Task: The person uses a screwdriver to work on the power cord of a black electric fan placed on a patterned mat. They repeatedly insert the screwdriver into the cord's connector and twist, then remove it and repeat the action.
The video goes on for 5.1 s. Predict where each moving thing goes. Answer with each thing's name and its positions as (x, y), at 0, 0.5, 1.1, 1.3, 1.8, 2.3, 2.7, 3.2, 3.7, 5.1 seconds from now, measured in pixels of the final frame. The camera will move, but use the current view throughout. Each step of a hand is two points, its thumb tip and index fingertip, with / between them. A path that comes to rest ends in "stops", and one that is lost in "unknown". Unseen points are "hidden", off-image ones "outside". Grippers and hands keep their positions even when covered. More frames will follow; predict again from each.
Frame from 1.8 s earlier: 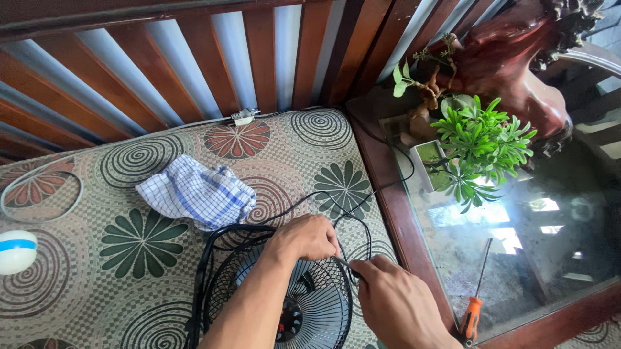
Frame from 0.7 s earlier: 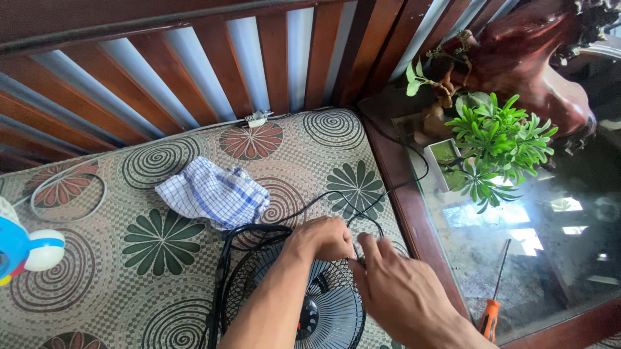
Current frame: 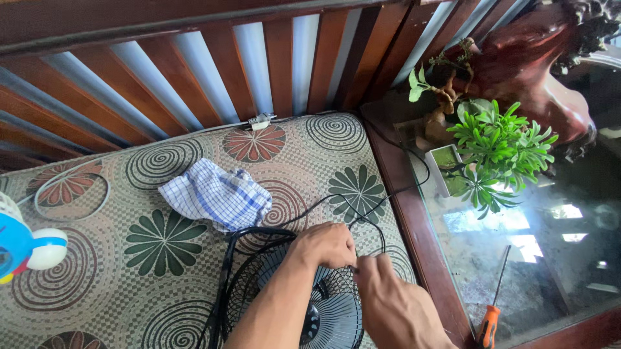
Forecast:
black-handled screwdriver: (356, 270) hidden hidden hidden hidden (333, 259) (337, 259) hidden hidden hidden
left hand: (348, 261)/(349, 260) (332, 255)/(335, 257) (329, 252)/(323, 253) (334, 251)/(317, 256) (331, 310)/(329, 256) (335, 305)/(325, 253) (331, 305)/(325, 254) (332, 305)/(325, 253) (332, 302)/(326, 253) (337, 294)/(319, 245)
right hand: (369, 291)/(366, 274) (349, 273)/(348, 258) (343, 268)/(340, 251) (332, 274)/(326, 254) (340, 282)/(334, 259) (339, 267)/(343, 252) (348, 272)/(344, 255) (337, 265)/(348, 256) (339, 259)/(353, 250) (350, 273)/(335, 248)

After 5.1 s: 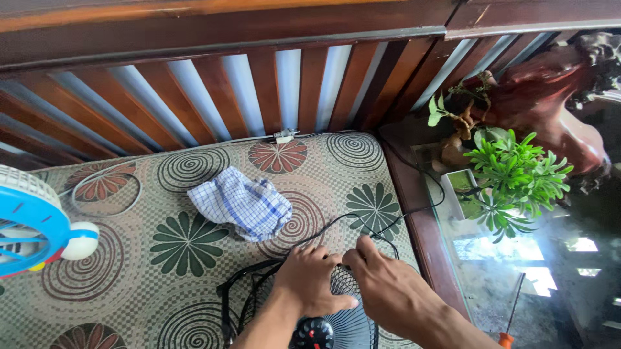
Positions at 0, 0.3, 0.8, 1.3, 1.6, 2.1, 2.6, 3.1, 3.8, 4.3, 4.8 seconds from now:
black-handled screwdriver: hidden (351, 265) (348, 266) hidden hidden hidden hidden hidden hidden (356, 277) (344, 277)
left hand: (351, 305)/(335, 256) (351, 303)/(335, 259) (350, 301)/(336, 259) (351, 301)/(334, 258) (352, 300)/(333, 257) (352, 297)/(332, 260) (350, 297)/(333, 266) (347, 295)/(330, 269) (350, 297)/(334, 264) (349, 302)/(330, 269) (347, 300)/(330, 269)
right hand: (366, 285)/(352, 259) (356, 272)/(360, 259) (358, 277)/(356, 257) (355, 269)/(358, 254) (356, 269)/(351, 254) (353, 280)/(343, 256) (350, 286)/(339, 270) (345, 283)/(342, 268) (337, 278)/(349, 270) (337, 287)/(337, 273) (335, 286)/(343, 271)

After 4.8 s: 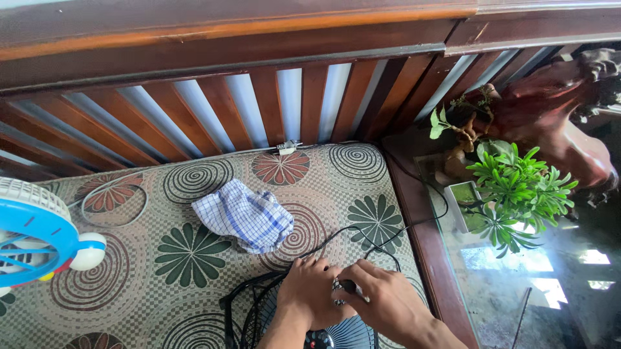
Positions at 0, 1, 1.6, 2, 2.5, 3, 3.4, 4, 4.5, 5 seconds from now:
black-handled screwdriver: (347, 286) hidden hidden hidden hidden hidden (351, 273) hidden hidden (349, 274)
right hand: (339, 295)/(347, 280) (352, 284)/(340, 269) (360, 283)/(343, 262) (362, 286)/(347, 268) (364, 290)/(349, 270) (363, 285)/(351, 268) (362, 282)/(352, 264) (361, 288)/(348, 269) (366, 285)/(349, 264) (368, 286)/(351, 265)

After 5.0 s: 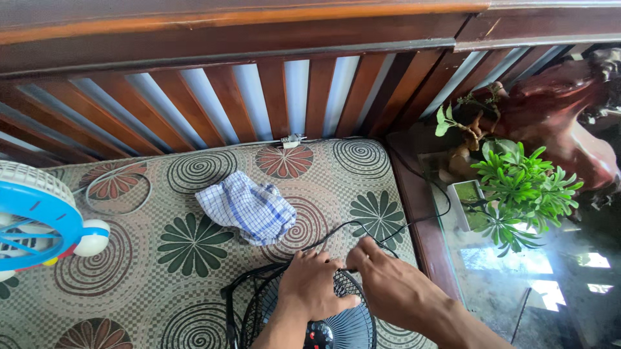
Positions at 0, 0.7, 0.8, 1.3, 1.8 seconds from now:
right hand: (370, 282)/(354, 261) (368, 282)/(351, 264) (364, 277)/(354, 261) (359, 275)/(358, 261) (369, 291)/(351, 265)

